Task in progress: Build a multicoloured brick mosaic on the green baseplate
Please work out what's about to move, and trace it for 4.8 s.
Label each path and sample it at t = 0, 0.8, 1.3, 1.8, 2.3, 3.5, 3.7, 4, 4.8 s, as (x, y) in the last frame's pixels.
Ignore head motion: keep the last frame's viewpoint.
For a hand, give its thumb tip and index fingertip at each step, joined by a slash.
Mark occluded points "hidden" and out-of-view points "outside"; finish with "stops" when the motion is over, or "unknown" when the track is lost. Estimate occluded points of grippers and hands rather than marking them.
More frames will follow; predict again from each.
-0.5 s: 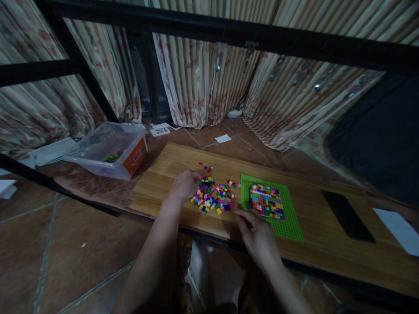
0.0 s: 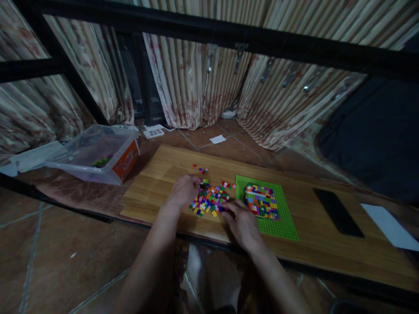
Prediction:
small dark green brick: hidden (237, 189) (260, 193) (285, 189) (277, 189) (275, 189) (274, 189) (273, 190) (271, 186)
left hand: (196, 186)/(202, 184) (241, 189)/(239, 191) (262, 192)/(256, 194) (256, 184)/(250, 187) (252, 185)/(249, 187) (250, 186)/(249, 189) stops
right hand: (225, 211)/(221, 207) (238, 192)/(236, 189) (267, 194)/(264, 191) (287, 191)/(284, 186) (280, 188)/(275, 188) (276, 189)/(273, 188) (276, 189)/(271, 189) (274, 192)/(272, 190) (276, 187)/(267, 183)

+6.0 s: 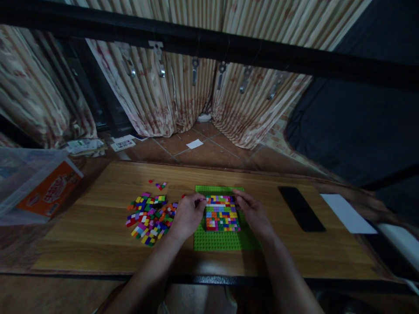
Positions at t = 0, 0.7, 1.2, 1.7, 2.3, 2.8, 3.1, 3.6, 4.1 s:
small purple brick: (206, 201) (216, 201) (217, 203) (229, 202) (182, 225) (174, 230) hidden hidden hidden
small yellow brick: hidden hidden hidden hidden hidden hidden hidden (189, 218) (247, 202)
left hand: (206, 202)/(210, 203) (217, 203)/(217, 201) (218, 205)/(218, 208) (204, 203)/(203, 207) (172, 217)/(177, 218) (160, 216)/(170, 216) (158, 208)/(165, 211) (168, 206)/(174, 208) (192, 199)/(197, 199)
right hand: (237, 197)/(232, 192) (217, 208)/(215, 198) (217, 207)/(217, 203) (229, 204)/(229, 200) (188, 227)/(179, 227) (175, 231)/(171, 230) (167, 240)/(169, 240) (191, 223)/(186, 219) (246, 202)/(246, 203)

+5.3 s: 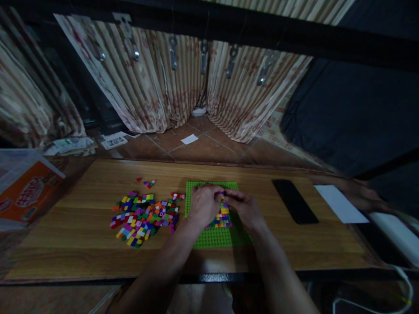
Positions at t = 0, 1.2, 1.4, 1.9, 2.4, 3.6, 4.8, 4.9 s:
left hand: (221, 194)/(226, 192) (158, 193)/(167, 190) (155, 210)/(162, 208) (153, 210)/(160, 208) (152, 211)/(163, 205) (164, 197)/(165, 198) (208, 191)/(209, 185) (213, 193)/(213, 186)
right hand: (223, 198)/(224, 192) (233, 193)/(234, 192) (231, 194)/(232, 192) (229, 196)/(230, 193) (228, 197)/(229, 194) (231, 193)/(232, 192) (227, 202)/(228, 201) (225, 203)/(226, 202)

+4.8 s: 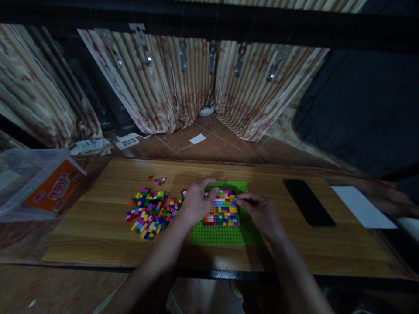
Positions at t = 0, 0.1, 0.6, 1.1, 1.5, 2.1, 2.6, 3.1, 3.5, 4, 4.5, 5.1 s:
small red brick: hidden hidden hidden hidden hidden (181, 194) (182, 191) (225, 195) hidden hidden hidden hidden
left hand: (216, 189)/(217, 183) (221, 191)/(221, 185) (233, 196)/(230, 191) (230, 196)/(229, 193) (201, 179)/(204, 175) (181, 199)/(182, 200) (180, 195)/(184, 194) (224, 199)/(229, 199) (230, 196)/(229, 201) (228, 197)/(227, 197) (226, 197)/(227, 194) (189, 197)/(193, 197)
right hand: (236, 200)/(236, 199) (234, 201)/(235, 200) (231, 199)/(235, 198) (231, 200)/(234, 199) (246, 194)/(246, 196) (238, 197)/(239, 198) (241, 195)/(240, 197) (239, 195)/(238, 197) (239, 195)/(237, 197) (232, 194)/(231, 189) (231, 193)/(230, 189) (236, 191)/(235, 190)

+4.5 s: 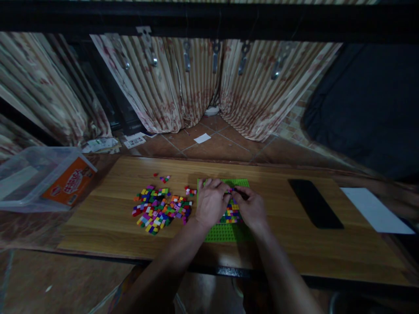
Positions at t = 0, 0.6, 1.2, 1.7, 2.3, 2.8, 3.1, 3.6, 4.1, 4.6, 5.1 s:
small lime green brick: hidden hidden hidden hidden (184, 183) (223, 196) (222, 199) (235, 193) (245, 194) (238, 196) (236, 197)
small yellow brick: hidden hidden hidden hidden (180, 183) (219, 196) (219, 197) (207, 191) (201, 189) stops
small pink brick: hidden hidden hidden hidden (177, 183) (216, 195) (215, 197) (203, 190) (198, 188) stops
left hand: (228, 195)/(229, 192) (191, 195)/(195, 195) (162, 199)/(173, 198) unknown
right hand: (233, 192)/(233, 187) (238, 190)/(238, 189) (237, 193)/(237, 192) (236, 194)/(237, 192) (239, 187)/(238, 186) (220, 200)/(220, 196) (224, 201)/(222, 197) (237, 194)/(235, 187) (245, 193)/(246, 192) (238, 198)/(239, 197) (234, 198)/(237, 197)

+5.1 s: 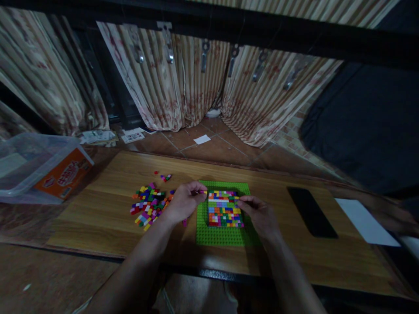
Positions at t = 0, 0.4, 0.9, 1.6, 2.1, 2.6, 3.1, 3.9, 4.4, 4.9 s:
small yellow brick: (206, 193) (209, 194) (219, 197) (230, 207) (247, 197) (234, 199) (234, 200) (234, 196) (233, 195) hidden
small pink brick: (202, 192) (206, 193) (216, 196) (226, 205) (209, 189) (211, 194) (211, 196) (212, 195) (214, 196) (218, 197)
left hand: (208, 196)/(208, 194) (212, 199)/(212, 197) (220, 202)/(222, 197) (230, 208)/(228, 203) (213, 194)/(211, 190) (214, 198)/(214, 196) (213, 199)/(214, 196) (214, 199)/(215, 196) (218, 201)/(218, 195) (220, 200)/(222, 196)
right hand: (237, 202)/(239, 201) (236, 201)/(239, 200) (241, 198)/(241, 195) (232, 205)/(229, 203) (249, 199)/(248, 195) (236, 202)/(234, 200) (235, 201)/(234, 198) (234, 197)/(234, 190) (235, 196)/(234, 190) (240, 196)/(235, 192)

